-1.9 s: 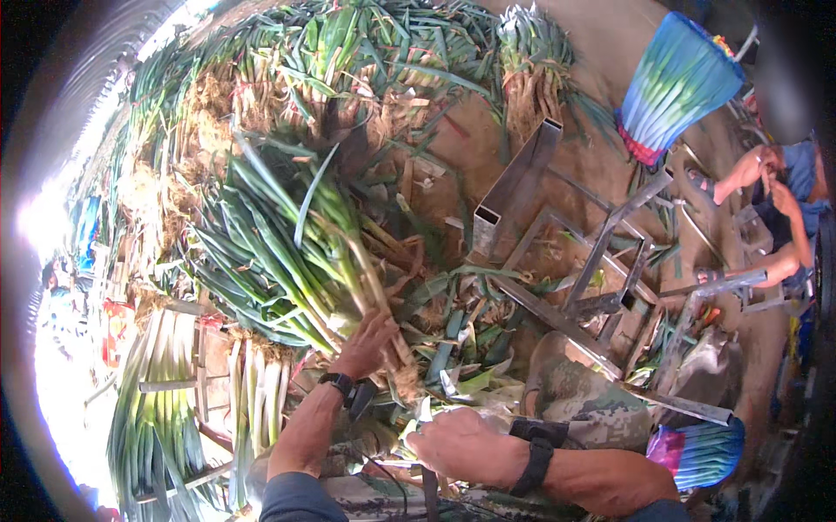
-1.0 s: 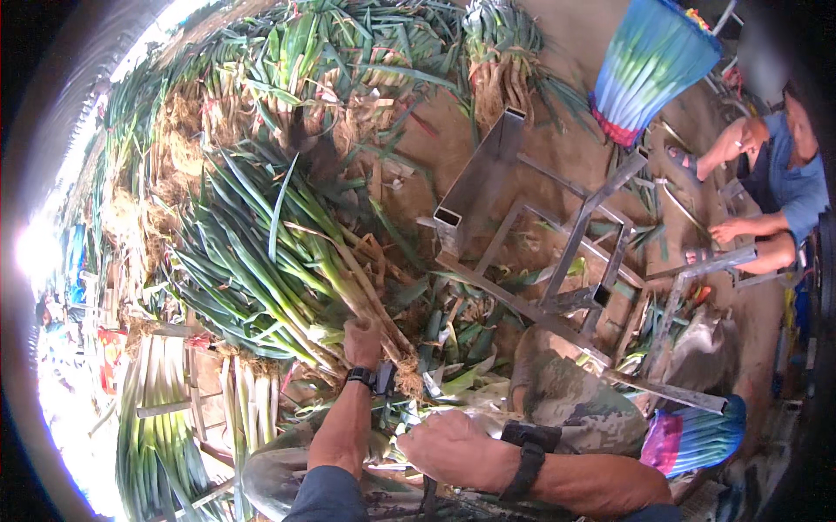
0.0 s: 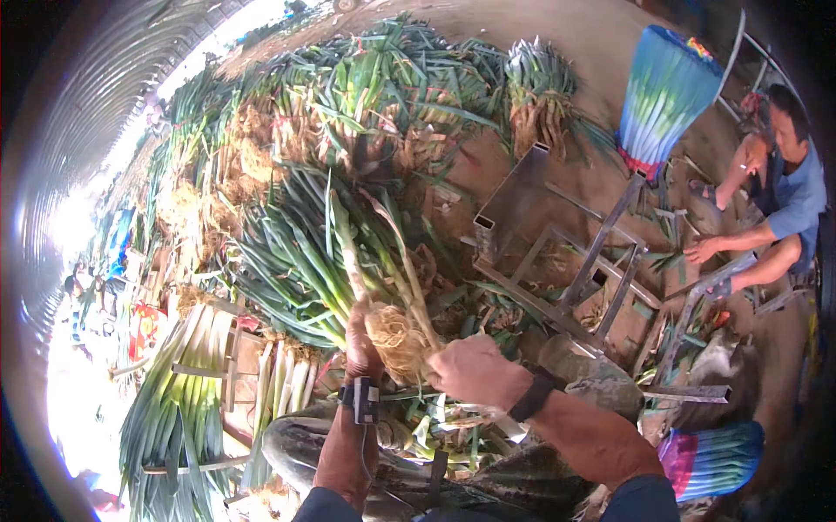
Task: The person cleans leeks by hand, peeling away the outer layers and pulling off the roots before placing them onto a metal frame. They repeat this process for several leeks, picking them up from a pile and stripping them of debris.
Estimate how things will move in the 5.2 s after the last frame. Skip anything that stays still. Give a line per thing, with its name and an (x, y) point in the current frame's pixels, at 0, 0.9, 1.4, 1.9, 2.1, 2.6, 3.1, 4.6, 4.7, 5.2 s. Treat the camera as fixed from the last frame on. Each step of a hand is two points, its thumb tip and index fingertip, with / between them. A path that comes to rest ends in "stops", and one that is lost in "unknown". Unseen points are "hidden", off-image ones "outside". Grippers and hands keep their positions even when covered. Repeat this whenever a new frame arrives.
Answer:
large leek with bushy roots: (353, 268) (372, 298) (338, 270) (349, 296) (343, 309) (328, 283) (319, 278) (323, 300) (325, 301) (301, 296)
left hand: (358, 302)/(378, 292) (422, 416)/(435, 398) (331, 263)/(347, 264) (358, 304)/(367, 307) (364, 321)/(365, 316) (454, 482)/(452, 469) (278, 263)/(295, 253) (322, 292)/(323, 269) (323, 292)/(324, 268) (274, 283)/(279, 254)
right hand: (433, 381)/(448, 370) (383, 326)/(380, 324) (385, 332)/(385, 326) (417, 299)/(416, 321) (422, 306)/(423, 326) (399, 297)/(399, 310) (387, 317)/(389, 311) (354, 301)/(363, 298) (356, 299)/(366, 294) (462, 383)/(476, 380)

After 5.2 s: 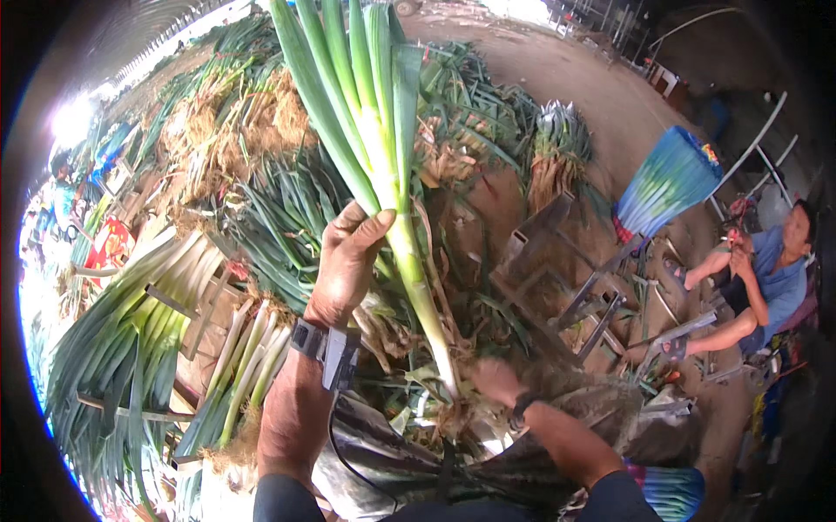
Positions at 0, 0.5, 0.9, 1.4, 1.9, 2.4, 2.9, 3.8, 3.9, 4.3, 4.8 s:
large leek with bushy roots: (401, 235) (426, 235) (422, 251) (397, 238) (351, 221) (322, 224) (347, 235) (297, 244) (292, 243) (313, 242) (332, 204)
left hand: (388, 212)/(395, 190) (398, 218)/(411, 198) (410, 225)/(418, 205) (383, 208)/(391, 203) (326, 178)/(336, 174) (286, 182)/(309, 172) (351, 198)/(354, 209) (283, 197)/(286, 204) (276, 196)/(279, 200) (294, 201)/(305, 184) (342, 204)/(355, 181)
right hand: (465, 374)/(474, 376) (439, 273)/(448, 255) (447, 296)/(453, 289) (461, 426)/(462, 417) (427, 388)/(429, 363) (419, 383)/(416, 356) (412, 345)/(431, 350) (515, 468)/(519, 449) (501, 436)/(503, 409) (418, 385)/(408, 355) (471, 394)/(454, 389)

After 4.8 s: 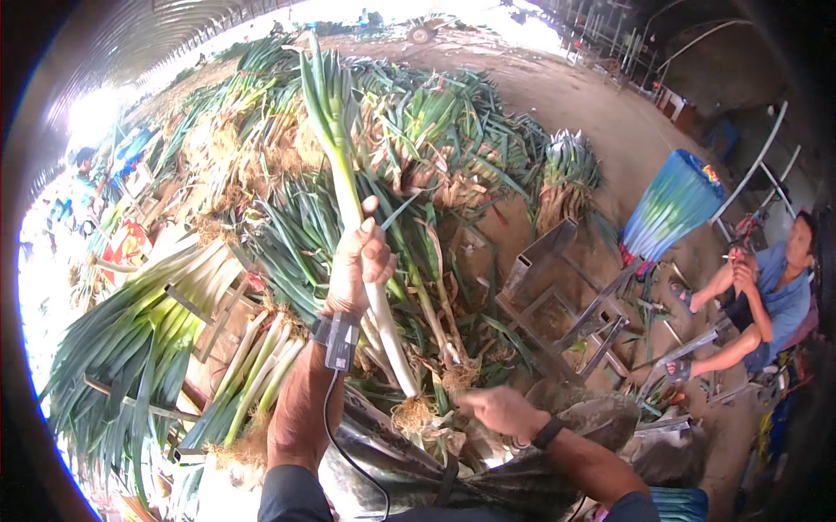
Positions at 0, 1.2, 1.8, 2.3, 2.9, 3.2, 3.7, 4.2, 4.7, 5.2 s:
large leek with bushy roots: (353, 222) (681, 328) (643, 347) (577, 353) stops
long leek with slightly curved stem: (439, 283) (439, 283) (439, 283) (439, 283) (439, 283) (431, 299) (436, 263) (413, 311) (450, 272) (454, 263)
left hand: (363, 222)/(375, 202) (431, 294)/(429, 276) (453, 299)/(451, 288) (436, 260)/(434, 257) (390, 240)/(394, 228) (359, 231)/(371, 229) (387, 233)/(397, 233) (404, 278)/(405, 287) (441, 253)/(449, 243) (434, 247)/(444, 242)
right hand: (474, 407)/(457, 401) (695, 346)/(696, 321) (647, 373)/(652, 358) (615, 363)/(616, 366) (474, 335)/(471, 337) (450, 364)/(455, 364) (453, 293)/(449, 302) (446, 364)/(438, 364) (470, 336)/(469, 316) (479, 308)/(474, 298)

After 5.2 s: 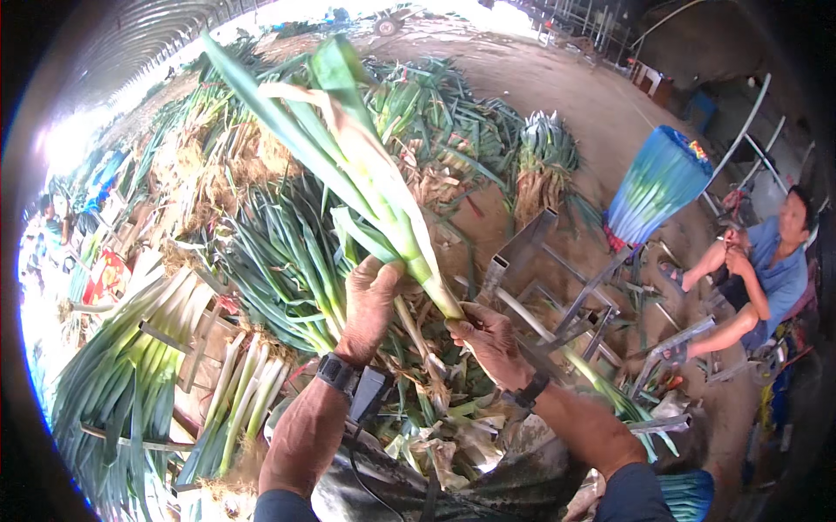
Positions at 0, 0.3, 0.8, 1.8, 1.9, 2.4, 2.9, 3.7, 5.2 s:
long leek with slightly curved stem: (425, 271) (422, 258) (412, 267) (412, 284) (411, 287) (391, 278) (372, 279) (290, 266) (283, 288)
left hand: (395, 263)/(406, 256) (436, 310)/(441, 311) (387, 261)/(416, 254) (428, 301)/(432, 306) (437, 317)/(437, 322) (389, 259)/(391, 251) (365, 253)/(376, 254) (252, 234)/(293, 226) (238, 237)/(270, 225)
right hand: (452, 325)/(447, 311) (463, 307)/(454, 291) (451, 318)/(441, 300) (463, 304)/(437, 322) (461, 309)/(437, 327) (426, 329)/(422, 306) (432, 363)/(424, 355) (410, 349)/(399, 337) (439, 343)/(432, 348)

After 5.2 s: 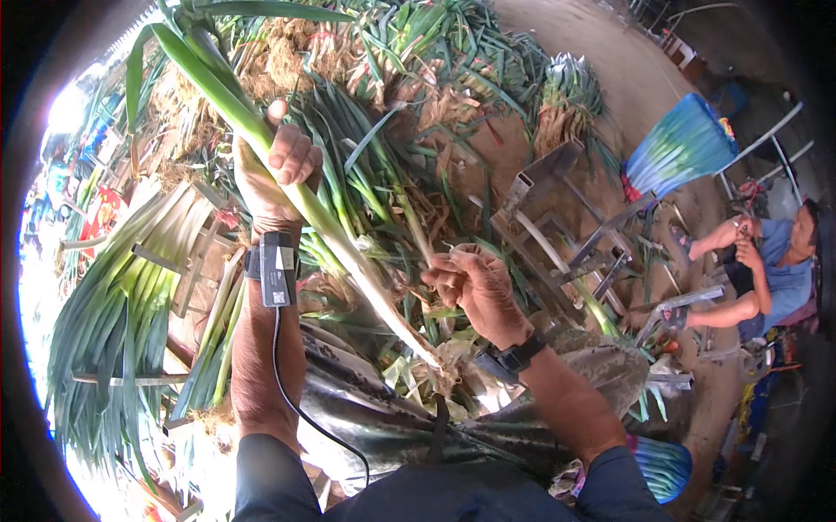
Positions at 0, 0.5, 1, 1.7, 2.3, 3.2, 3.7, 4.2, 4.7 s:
long leek with slightly curved stem: (290, 185) (288, 184) (276, 183) (278, 187) (280, 190) (269, 188) (270, 180) (262, 189) (265, 186)
left hand: (246, 120)/(286, 103) (230, 122)/(279, 103) (213, 128)/(260, 106) (214, 131)/(255, 106) (217, 132)/(259, 105) (195, 135)/(243, 108) (207, 138)/(242, 120) (193, 140)/(236, 118) (196, 141)/(235, 115)
right hand: (462, 250)/(453, 256) (416, 325)/(415, 314) (421, 323)/(418, 315) (418, 317)/(416, 311) (416, 310)/(422, 317) (433, 309)/(433, 293) (429, 302)/(430, 294) (458, 297)/(465, 302) (410, 311)/(415, 283)

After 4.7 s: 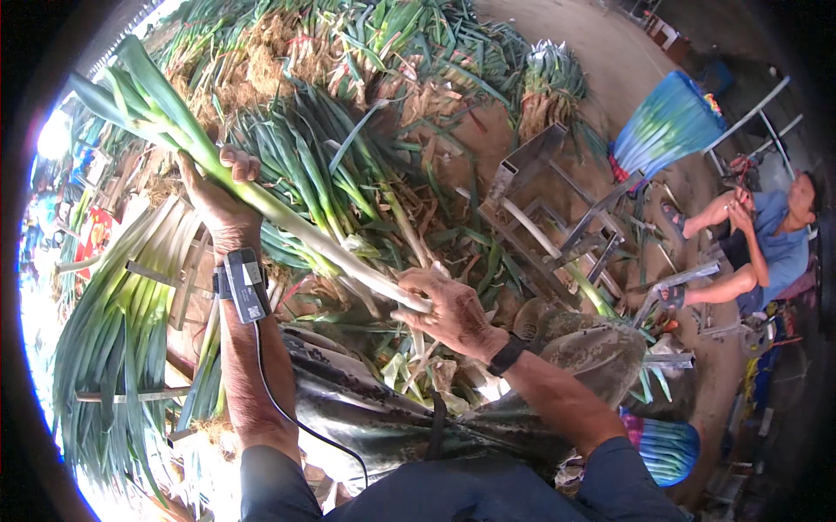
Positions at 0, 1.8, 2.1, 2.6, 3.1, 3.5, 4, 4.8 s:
long leek with slightly curved stem: (248, 192) (279, 191) (244, 202) (237, 212) (241, 213) (250, 210) (265, 210) (245, 211)
left hand: (179, 153)/(216, 125) (219, 129)/(263, 124) (191, 146)/(213, 127) (185, 168)/(201, 154) (189, 171)/(207, 161) (186, 176)/(204, 168) (207, 168)/(232, 164) (177, 187)/(198, 168)
right hand: (400, 306)/(404, 277) (539, 190)/(529, 173) (455, 320)/(444, 309) (480, 326)/(472, 337) (468, 325)/(469, 336) (471, 320)/(456, 313) (529, 412)/(528, 428) (470, 309)/(472, 286)

